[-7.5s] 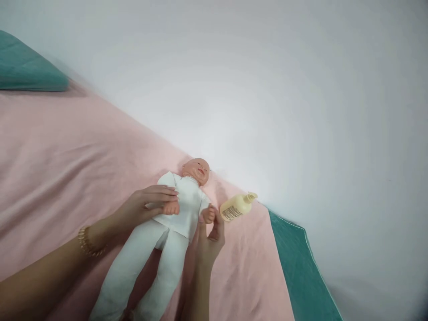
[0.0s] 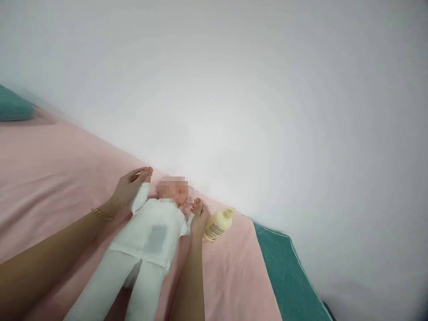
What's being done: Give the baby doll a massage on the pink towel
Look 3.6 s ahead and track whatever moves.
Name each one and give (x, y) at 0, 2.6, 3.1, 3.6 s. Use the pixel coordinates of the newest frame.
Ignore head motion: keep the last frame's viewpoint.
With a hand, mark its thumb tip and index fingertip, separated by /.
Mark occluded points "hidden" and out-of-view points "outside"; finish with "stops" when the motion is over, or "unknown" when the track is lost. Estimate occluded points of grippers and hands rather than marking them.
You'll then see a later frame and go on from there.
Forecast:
left hand: (147, 173)/(149, 172) (138, 190)/(140, 176) (159, 175)/(151, 186) (158, 176)/(154, 185)

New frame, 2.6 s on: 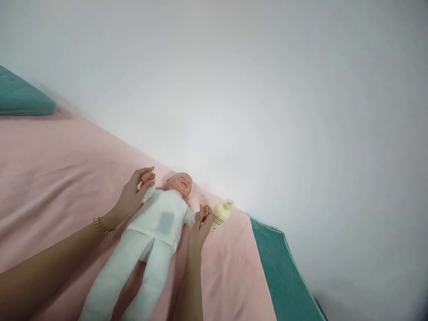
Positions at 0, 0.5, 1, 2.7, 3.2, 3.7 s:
left hand: (151, 180)/(152, 168) (167, 168)/(160, 178) (166, 169)/(162, 177) unknown

